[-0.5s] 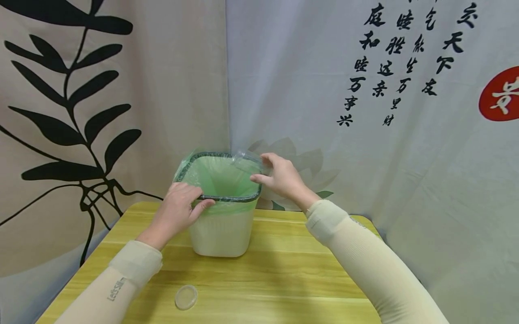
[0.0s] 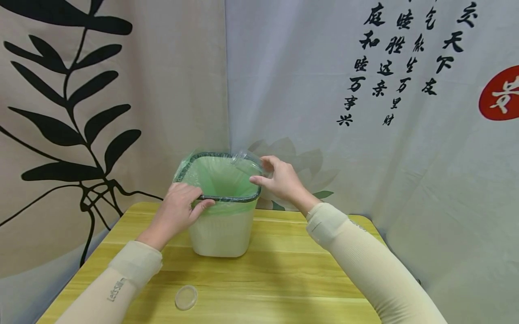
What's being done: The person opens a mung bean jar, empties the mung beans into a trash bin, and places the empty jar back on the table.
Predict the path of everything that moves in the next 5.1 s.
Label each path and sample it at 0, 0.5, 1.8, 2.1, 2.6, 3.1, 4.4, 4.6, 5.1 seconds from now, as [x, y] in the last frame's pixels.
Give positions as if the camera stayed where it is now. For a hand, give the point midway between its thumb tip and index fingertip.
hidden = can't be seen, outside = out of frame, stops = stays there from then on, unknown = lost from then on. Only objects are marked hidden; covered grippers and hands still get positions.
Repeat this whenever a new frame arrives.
clear plastic jar: [253, 166] [255, 166] [306, 172] [319, 181] [331, 204] [336, 221] [331, 241] [331, 245] [323, 247]
left hand: [201, 206] [201, 205] [200, 206] [201, 206] [200, 206] [202, 196] [204, 266] [207, 272] [214, 282]
right hand: [251, 169] [252, 168] [299, 172] [311, 181] [323, 203] [325, 219] [321, 239] [320, 243] [312, 246]

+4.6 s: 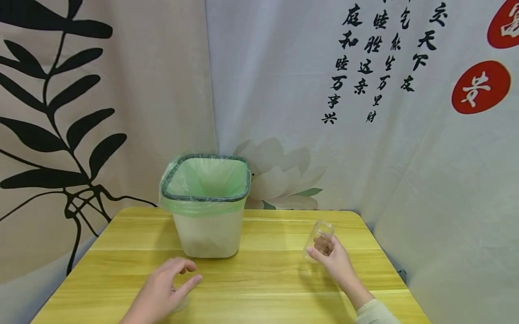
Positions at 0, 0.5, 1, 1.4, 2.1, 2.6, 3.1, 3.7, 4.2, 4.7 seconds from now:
clear plastic jar: [319, 241] [311, 243] [299, 241] [294, 238] [289, 238] [287, 238] [285, 238] [284, 237] [284, 237] hidden
left hand: [196, 273] [203, 282] [207, 288] [209, 290] [212, 297] stops
right hand: [308, 239] [301, 242] [291, 238] [285, 236] [281, 236] [279, 237] stops

